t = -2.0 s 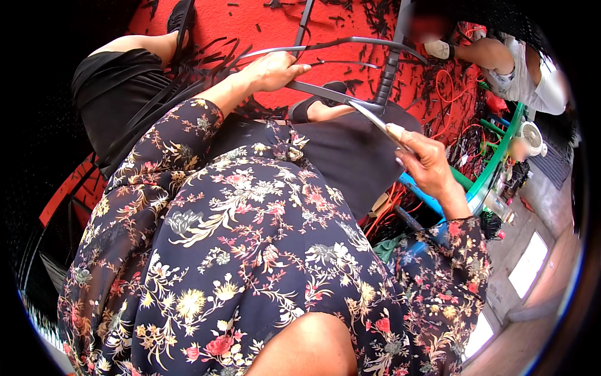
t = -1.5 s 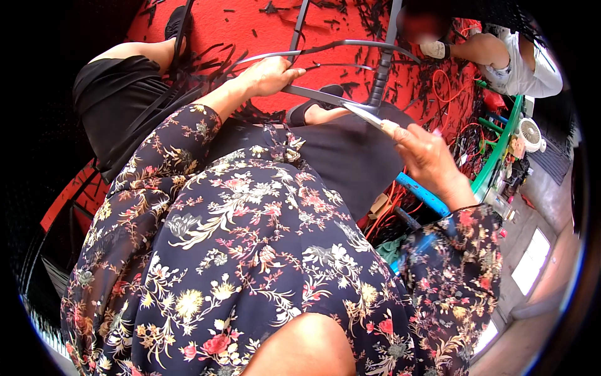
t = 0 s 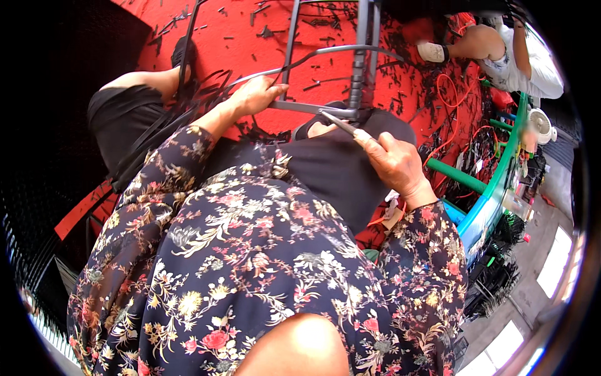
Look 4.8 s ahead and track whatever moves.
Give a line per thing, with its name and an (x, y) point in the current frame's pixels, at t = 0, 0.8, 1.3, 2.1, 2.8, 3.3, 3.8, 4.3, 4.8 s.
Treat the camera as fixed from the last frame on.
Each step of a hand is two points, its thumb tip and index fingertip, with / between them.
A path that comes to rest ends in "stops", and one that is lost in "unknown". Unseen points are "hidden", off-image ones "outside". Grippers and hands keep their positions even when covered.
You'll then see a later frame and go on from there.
dark metal chair frame: (319, 58) (311, 44) (322, 58) stops
pointed metal weaving tool: (351, 131) (351, 126) (365, 119) (365, 123) (364, 136) (366, 139) (378, 151) (365, 145) (372, 141)
left hand: (283, 89)/(264, 100) (280, 88)/(261, 97) (291, 93)/(273, 103) (297, 91)/(279, 103) (296, 90)/(283, 98) (299, 90)/(287, 97) (300, 90)/(284, 99) (298, 92)/(282, 101) (296, 93)/(286, 98)
right hand: (369, 148)/(352, 135) (376, 139)/(370, 127) (397, 129)/(398, 125) (388, 135)/(373, 110) (391, 159)/(376, 137) (384, 162)/(374, 140) (386, 171)/(380, 144) (381, 164)/(370, 142) (391, 170)/(380, 145)

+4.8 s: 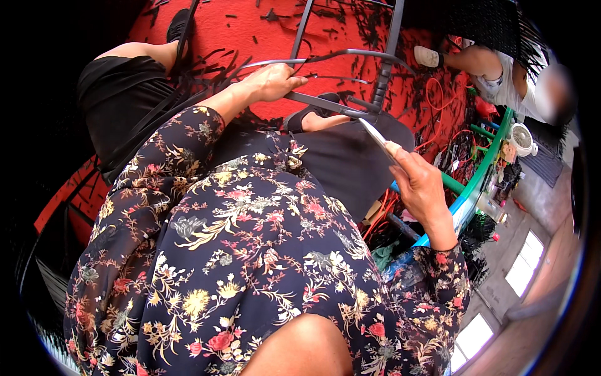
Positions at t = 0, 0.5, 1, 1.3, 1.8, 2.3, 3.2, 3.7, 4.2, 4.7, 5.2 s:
dark metal chair frame: (338, 55) (337, 58) (335, 53) (334, 58) (331, 55) (332, 58) (320, 53) (326, 61) (327, 59) (329, 53) (326, 58)
pointed metal weaving tool: (380, 140) (371, 128) (381, 129) (377, 134) (371, 132) (365, 134) (362, 123) (369, 127) (369, 123) (369, 121) (361, 139)
long black plastic rattan strip: (319, 58) (319, 60) (316, 55) (317, 62) (311, 57) (309, 58) (300, 49) (304, 59) (307, 54) stops
left hand: (304, 81)/(290, 85) (303, 83)/(285, 88) (303, 78)/(284, 87) (303, 85)/(282, 91) (299, 80)/(279, 88) (297, 79)/(277, 88) (288, 76)/(267, 83) (291, 83)/(274, 91) (293, 78)/(275, 86) (299, 73)/(275, 81) (295, 77)/(274, 84)
right hand: (394, 169)/(389, 145) (391, 148)/(376, 129) (402, 146)/(390, 118) (403, 147)/(392, 134) (390, 154)/(387, 136) (379, 149)/(376, 140) (386, 140)/(380, 126) (392, 140)/(387, 125) (394, 134)/(384, 119) (392, 139)/(383, 121) (370, 162)/(362, 142)

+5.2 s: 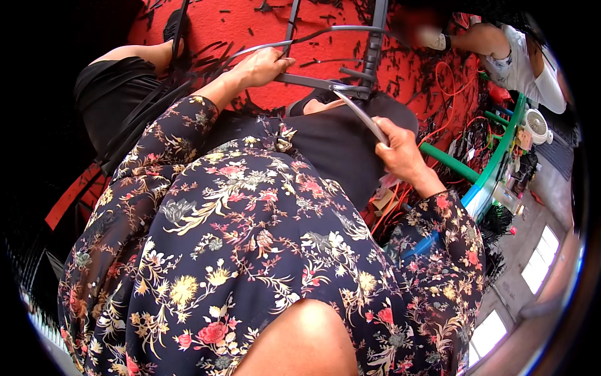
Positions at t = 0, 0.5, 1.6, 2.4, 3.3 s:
dark metal chair frame: (326, 41) (325, 39) (335, 46) (321, 22) outside
pointed metal weaving tool: (368, 121) (370, 119) (385, 103) (417, 144) (459, 124)
long black plastic rattan strip: (306, 38) (306, 37) (317, 43) (310, 31) (412, 26)
left hand: (296, 62)/(276, 71) (294, 61)/(275, 70) (305, 65)/(286, 73) (293, 54)/(279, 61) (417, 50)/(411, 54)
right hand: (378, 146)/(369, 125) (379, 138)/(377, 127) (410, 110)/(413, 104) (400, 151)/(402, 144) (437, 111)/(443, 108)

